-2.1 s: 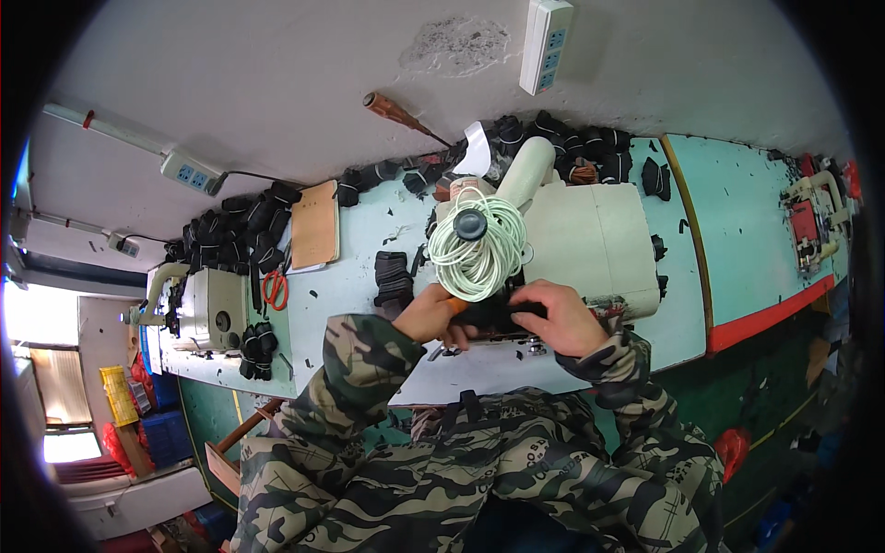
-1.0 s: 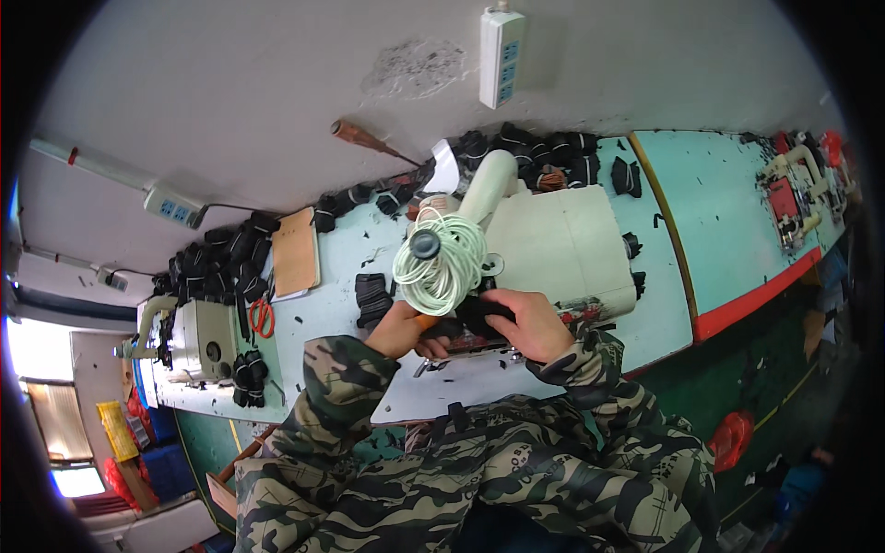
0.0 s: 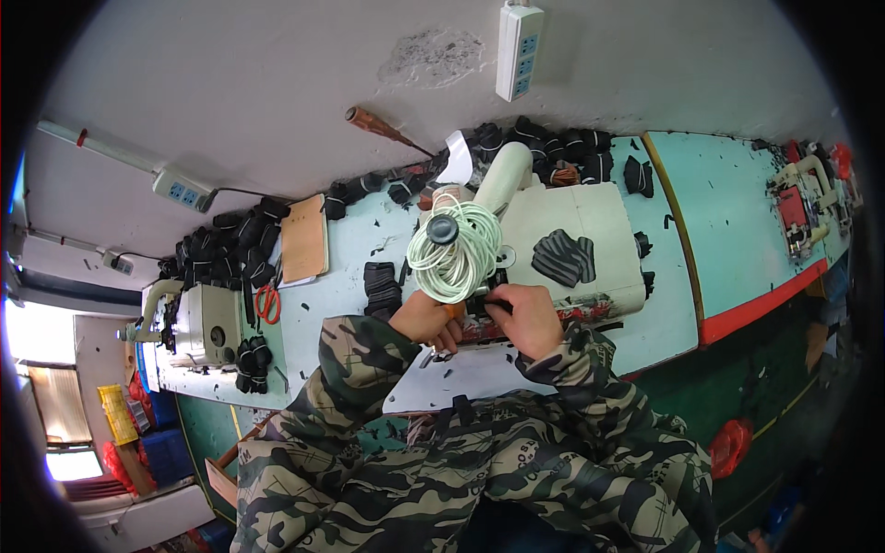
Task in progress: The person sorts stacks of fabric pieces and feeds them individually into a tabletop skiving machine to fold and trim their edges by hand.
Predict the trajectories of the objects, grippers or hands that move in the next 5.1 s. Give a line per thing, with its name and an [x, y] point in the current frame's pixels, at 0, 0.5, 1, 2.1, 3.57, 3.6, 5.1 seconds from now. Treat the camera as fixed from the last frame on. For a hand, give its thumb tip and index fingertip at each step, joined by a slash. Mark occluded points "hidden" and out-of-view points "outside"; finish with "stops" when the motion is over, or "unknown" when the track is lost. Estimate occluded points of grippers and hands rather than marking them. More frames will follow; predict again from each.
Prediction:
stack of black fabric pieces: [563, 257] [560, 260] [592, 237] stops
stack of black fabric pieces: [383, 301] [383, 301] [383, 301] [381, 309] [374, 320] [373, 317] [361, 367]
left hand: [463, 304]/[460, 317] [411, 318]/[414, 319] [448, 351]/[452, 352] [393, 326]/[392, 324] [383, 337]/[387, 328] [383, 334]/[385, 327] [375, 337]/[388, 337]
right hand: [495, 306]/[496, 294] [556, 295]/[564, 276] [577, 289]/[585, 271] [397, 337]/[404, 331] [386, 337]/[377, 322] [391, 328]/[383, 310] [388, 338]/[383, 332]

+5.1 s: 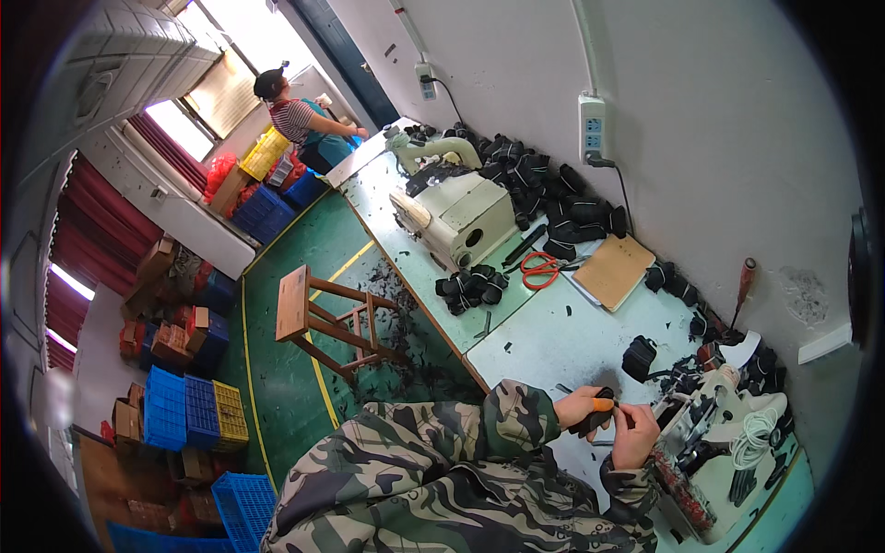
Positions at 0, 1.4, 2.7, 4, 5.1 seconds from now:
stack of black fabric pieces: [595, 413] [647, 478] [708, 470] [666, 473] [662, 448]
left hand: [611, 401]/[615, 409] [663, 479]/[663, 480] [705, 475]/[731, 446] [659, 478]/[676, 464] [669, 423]/[661, 436]
right hand: [619, 412]/[623, 406] [662, 507]/[671, 506] [694, 482]/[714, 478] [675, 477]/[687, 466] [679, 463]/[687, 459]

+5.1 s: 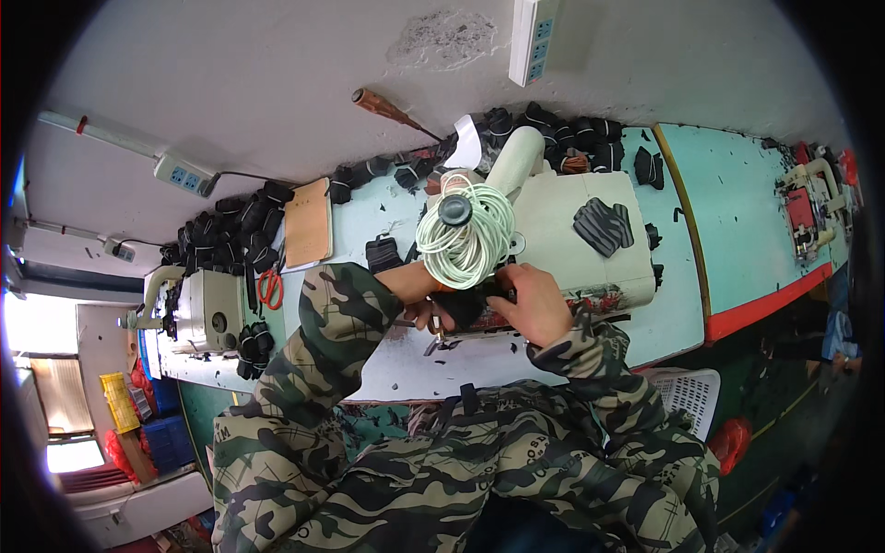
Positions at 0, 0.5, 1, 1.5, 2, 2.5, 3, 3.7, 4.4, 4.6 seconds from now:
stack of black fabric pieces: [466, 304] [464, 302] [475, 306] [482, 304] [487, 305] [497, 302] [498, 304] [541, 270] [560, 275] [556, 267]
left hand: [442, 282]/[455, 296] [448, 277]/[457, 287] [450, 296]/[466, 290] [453, 283]/[465, 275] [454, 287]/[461, 286] [448, 283]/[454, 284] [455, 283]/[457, 280] [515, 330]/[514, 297] [553, 269]/[552, 256] [546, 330]/[543, 310]
right hand: [499, 295]/[507, 282] [509, 291]/[508, 279] [509, 299]/[505, 283] [513, 299]/[510, 286] [510, 301]/[508, 284] [512, 298]/[511, 283] [511, 300]/[509, 286] [553, 278]/[560, 252] [563, 290]/[568, 268] [563, 286]/[570, 268]

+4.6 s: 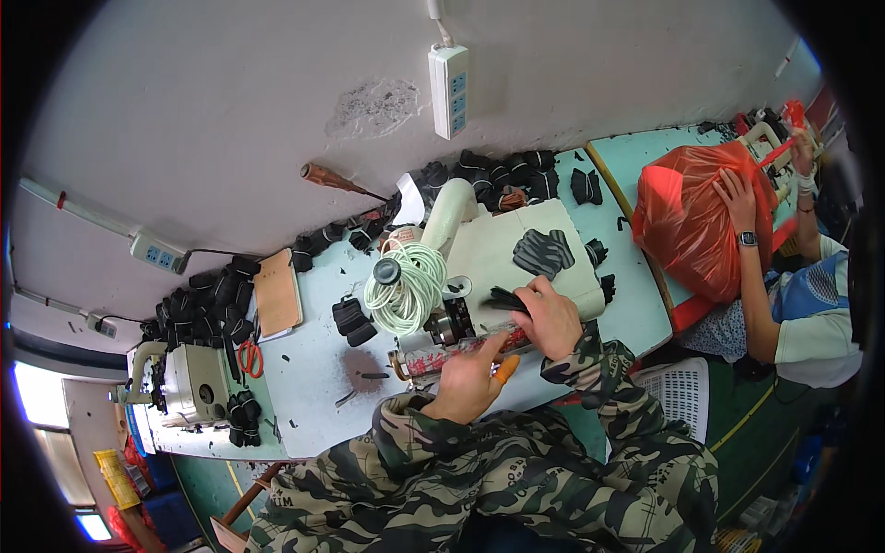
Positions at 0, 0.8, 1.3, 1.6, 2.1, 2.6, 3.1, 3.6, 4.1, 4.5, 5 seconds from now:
stack of black fabric pieces: [506, 300] [462, 352] [454, 348] [443, 353] [451, 362] [451, 359] [416, 354] [428, 353] [446, 344] [449, 333] [517, 281]
left hand: [506, 359]/[501, 341] [470, 360]/[459, 340] [453, 361]/[445, 348] [448, 357]/[440, 345] [439, 364]/[445, 347] [434, 354]/[444, 349] [400, 335]/[412, 344] [407, 335]/[418, 339] [397, 332]/[410, 341] [419, 346]/[426, 354] [435, 381]/[442, 394]
right hand: [516, 316]/[520, 298] [459, 356]/[469, 326] [445, 360]/[467, 328] [444, 361]/[454, 332] [452, 356]/[451, 338] [451, 356]/[455, 349] [452, 339]/[456, 331] [461, 339]/[457, 329] [472, 340]/[469, 327] [462, 334]/[459, 320] [490, 341]/[494, 320]

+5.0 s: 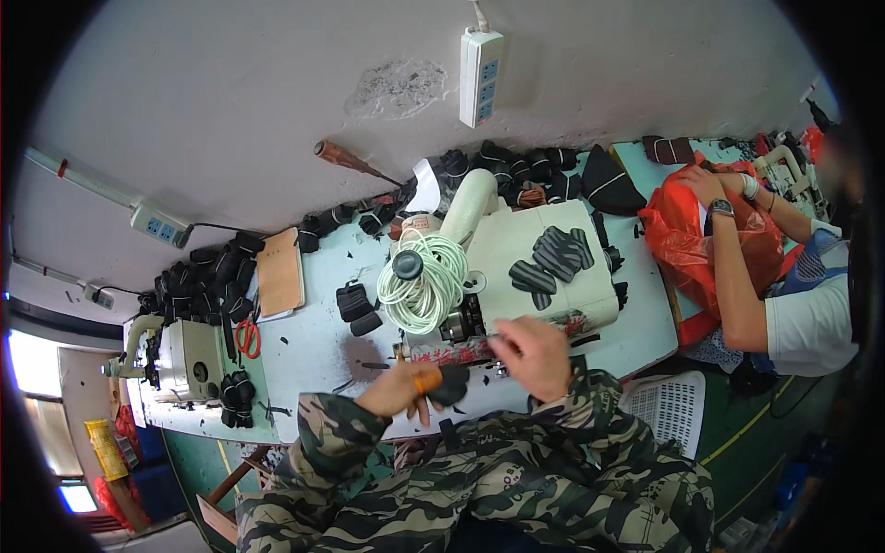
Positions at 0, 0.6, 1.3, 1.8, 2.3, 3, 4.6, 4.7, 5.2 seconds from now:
stack of black fabric pieces: [355, 304] [355, 304] [355, 304] [355, 304] [355, 304] [355, 304] [355, 304] [358, 306] [375, 336]
left hand: [440, 376]/[445, 390] [425, 330]/[430, 333] [421, 331]/[431, 333] [412, 331]/[421, 332] [416, 328]/[425, 323] [405, 361]/[410, 356] [362, 360]/[371, 358] [359, 354]/[365, 352] [357, 348]/[362, 350]
right hand: [500, 340]/[506, 319] [475, 331]/[479, 320] [473, 336]/[473, 324] [480, 336]/[478, 319] [483, 343]/[479, 328] [542, 303]/[552, 272] [357, 359]/[353, 346] [376, 328]/[364, 294] [379, 326]/[382, 311]

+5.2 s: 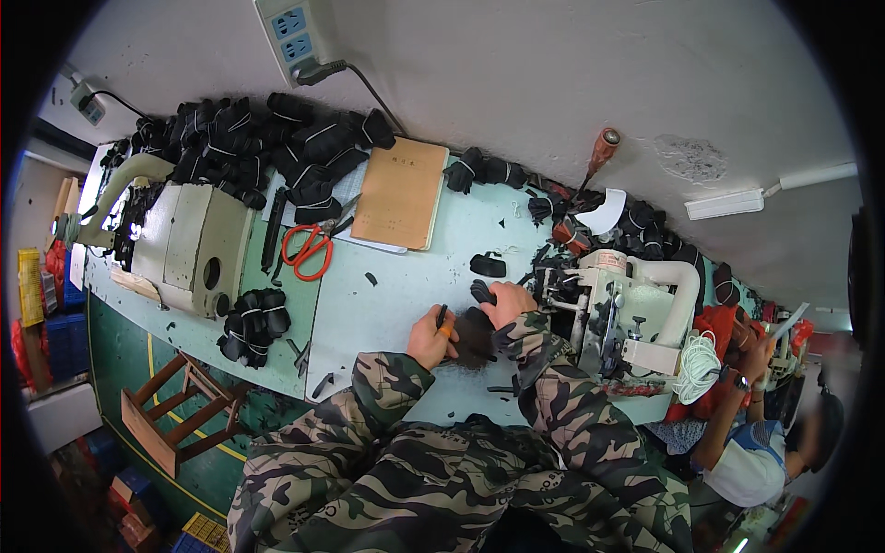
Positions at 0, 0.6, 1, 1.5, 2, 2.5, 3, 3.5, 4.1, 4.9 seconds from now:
stack of black fabric pieces: [478, 315] [460, 328] [467, 349] [486, 267] [486, 264] [477, 303] [465, 344] [467, 349] [468, 353] [466, 360]
left hand: [451, 318]/[453, 321] [464, 311]/[478, 325] [468, 320]/[477, 336] [481, 276]/[475, 272] [478, 275]/[471, 263] [487, 302]/[484, 308] [482, 345]/[485, 342] [485, 359]/[486, 357] [463, 355]/[451, 311] [454, 366]/[462, 327]
right hand: [484, 305]/[493, 291] [481, 322]/[483, 307] [481, 351]/[486, 347] [500, 323]/[507, 314] [488, 324]/[501, 319] [475, 322]/[489, 318] [486, 331]/[485, 322] [491, 338]/[496, 323] [471, 364]/[483, 351] [465, 370]/[479, 347]

